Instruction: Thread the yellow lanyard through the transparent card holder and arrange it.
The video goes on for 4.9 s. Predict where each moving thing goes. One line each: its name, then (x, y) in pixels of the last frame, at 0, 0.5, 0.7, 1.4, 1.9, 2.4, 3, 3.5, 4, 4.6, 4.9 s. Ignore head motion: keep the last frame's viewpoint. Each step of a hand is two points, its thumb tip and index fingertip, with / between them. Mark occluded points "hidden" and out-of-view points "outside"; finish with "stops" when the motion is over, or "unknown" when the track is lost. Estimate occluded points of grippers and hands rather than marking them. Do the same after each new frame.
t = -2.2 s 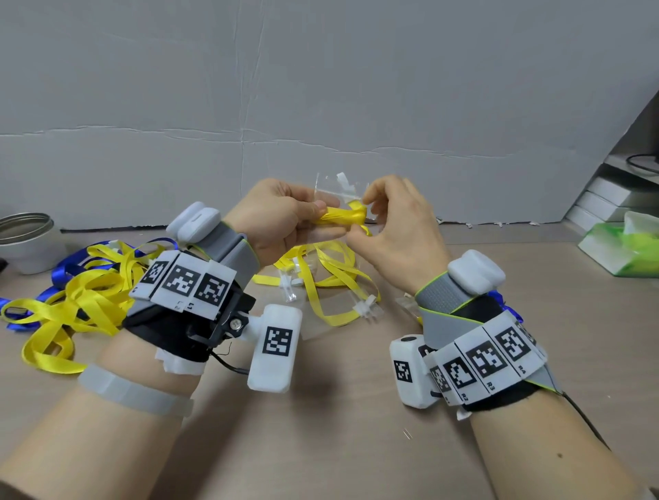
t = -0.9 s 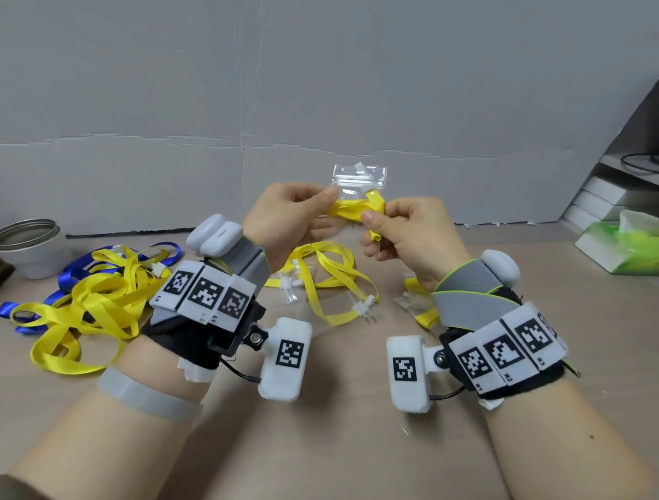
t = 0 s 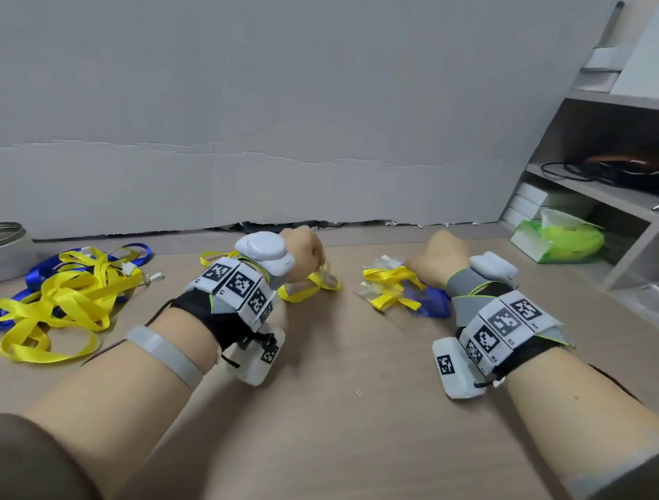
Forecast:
yellow lanyard with clear card holder: (311, 283) (315, 241) (314, 238) (314, 231) (283, 195) (271, 228) (292, 226) (303, 238) (300, 230) (292, 216) (296, 244)
left hand: (313, 257)/(323, 268) (313, 226)/(309, 228) (311, 222)/(304, 218) (304, 218)/(302, 225) (229, 200)/(228, 214) (273, 217)/(271, 213) (288, 240)/(297, 214) (296, 231)/(293, 227) (288, 228)/(280, 225) (273, 205)/(281, 197) (284, 225)/(295, 222)
right hand: (414, 264)/(425, 268) (311, 233)/(315, 235) (319, 226)/(315, 230) (319, 246)/(314, 195) (383, 217)/(399, 190) (354, 226)/(351, 218) (301, 240)/(298, 235) (307, 247)/(313, 247) (310, 237)/(315, 251) (298, 248)/(293, 258) (295, 267)/(310, 277)

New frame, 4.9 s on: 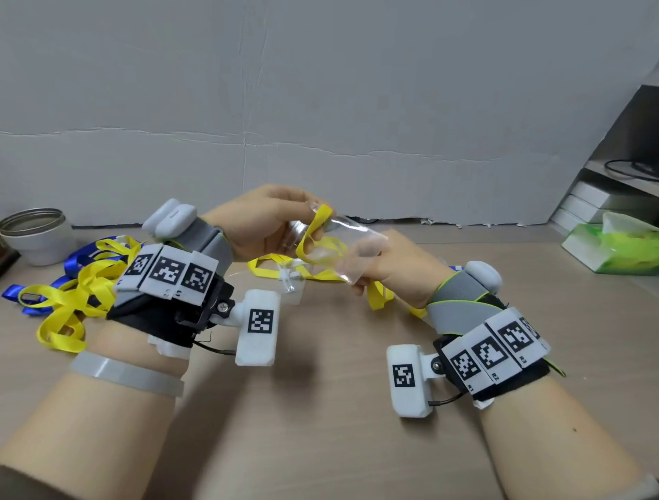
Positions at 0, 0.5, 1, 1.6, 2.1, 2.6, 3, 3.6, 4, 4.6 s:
yellow lanyard with clear card holder: (335, 243) (338, 261) (328, 226) (333, 245) (318, 282) (344, 220) (332, 224) (351, 233) (350, 225) (350, 222)
left hand: (323, 223)/(333, 220) (337, 252)/(338, 250) (316, 207)/(316, 207) (323, 222)/(330, 221) (316, 263)/(331, 259) (335, 200)/(334, 212) (319, 210)/(323, 221) (350, 223)/(352, 233) (348, 212)/(355, 223) (351, 212)/(358, 221)
right hand: (332, 268)/(348, 280) (354, 242)/(353, 256) (333, 242)/(328, 253) (331, 271)/(326, 276) (334, 265)/(344, 281) (368, 220)/(369, 233) (363, 221)/(367, 240) (361, 209)/(373, 186) (364, 205)/(360, 191) (360, 210)/(357, 208)

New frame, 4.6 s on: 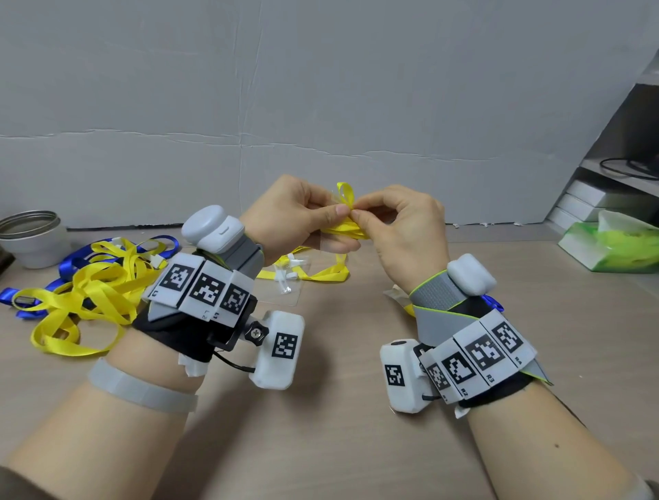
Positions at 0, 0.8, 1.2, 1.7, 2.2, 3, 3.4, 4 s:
yellow lanyard with clear card holder: (345, 223) (340, 225) (345, 224) (341, 214) (348, 233) (332, 227) (335, 220) (332, 212)
left hand: (346, 212)/(353, 221) (336, 226)/(343, 230) (336, 228)/(349, 225) (333, 215)/(348, 212) (335, 227)/(346, 226) (318, 224)/(334, 222) (319, 219)/(331, 216) (315, 214)/(326, 207)
right hand: (355, 210)/(352, 208) (347, 231)/(336, 225) (354, 228)/(340, 224) (360, 214)/(348, 208) (337, 245)/(336, 219) (349, 248)/(357, 251) (348, 234)/(368, 246) (365, 234)/(364, 235)

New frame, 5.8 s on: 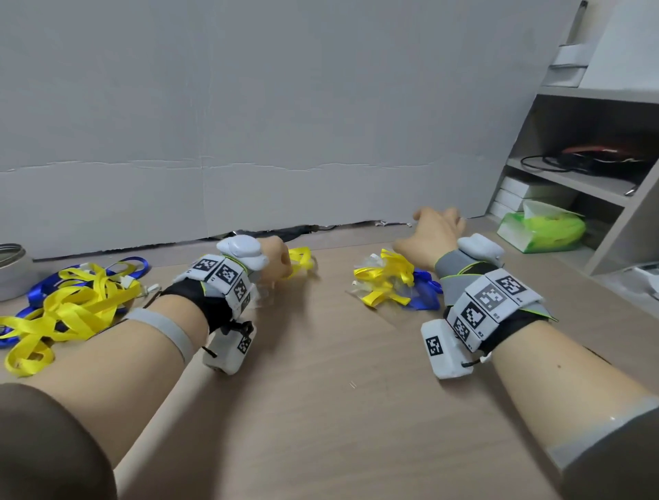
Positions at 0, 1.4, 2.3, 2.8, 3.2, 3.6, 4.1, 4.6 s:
yellow lanyard with clear card holder: (288, 265) (287, 234) (280, 232) (286, 222) (288, 237) (284, 231) (268, 212) (274, 261)
left hand: (291, 267)/(281, 274) (265, 246)/(265, 244) (280, 240)/(286, 201) (280, 219)/(276, 211) (284, 238)/(285, 232) (269, 238)/(266, 243) (265, 206)/(269, 202) (275, 243)/(278, 246)
right hand: (395, 247)/(411, 233) (344, 207)/(338, 208) (299, 199)/(296, 194) (292, 236)/(296, 237) (293, 245)/(303, 251) (308, 231)/(310, 238) (275, 244)/(271, 258) (290, 268)/(294, 278)

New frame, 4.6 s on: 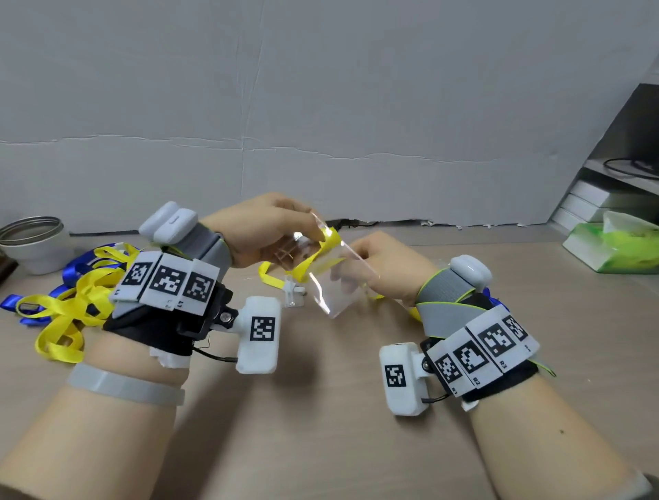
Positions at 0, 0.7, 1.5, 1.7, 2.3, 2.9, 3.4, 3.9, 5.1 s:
yellow lanyard with clear card holder: (324, 266) (312, 237) (321, 234) (303, 271) (336, 221) (335, 218) (350, 223) (337, 224) (341, 221)
left hand: (323, 243)/(327, 247) (304, 222)/(304, 229) (315, 214)/(320, 218) (307, 253)/(310, 255) (328, 205)/(313, 201) (321, 204)/(324, 220) (337, 210)/(344, 221) (332, 208)/(340, 224) (326, 205)/(334, 217)
right hand: (335, 271)/(338, 282) (328, 239)/(326, 260) (317, 268)/(319, 279) (331, 274)/(318, 281) (354, 219)/(362, 231) (359, 229)/(356, 232) (360, 202)/(364, 200) (345, 233)/(334, 226) (337, 227)/(348, 208)

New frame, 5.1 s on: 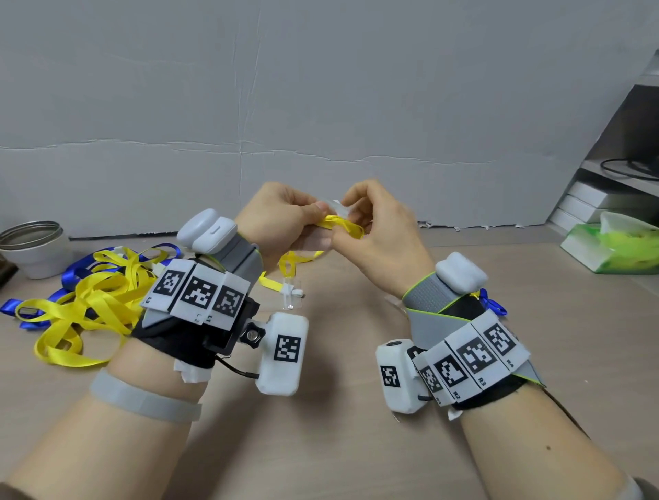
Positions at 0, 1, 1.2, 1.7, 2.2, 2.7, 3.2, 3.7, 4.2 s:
yellow lanyard with clear card holder: (338, 224) (336, 200) (338, 201) (414, 274) (416, 266) (416, 266) (416, 266) hidden hidden
yellow lanyard with clear card holder: (287, 275) (287, 275) (287, 275) (295, 271) (312, 283) (336, 267) (313, 237) (326, 266) (322, 246)
left hand: (323, 208)/(331, 220) (313, 184)/(326, 190) (321, 184)/(331, 194) (293, 300)/(286, 281) (327, 270)/(339, 269) (331, 260)/(343, 249) (251, 245)/(260, 253) (320, 258)/(328, 240) (320, 231)/(324, 214)
right hand: (333, 230)/(344, 211) (348, 217)/(349, 232) (358, 221)/(357, 228) (440, 273)/(434, 275) (444, 246)/(442, 250) (347, 252)/(347, 264) (442, 212)/(438, 208) (341, 238)/(331, 221) (328, 247)/(329, 248)

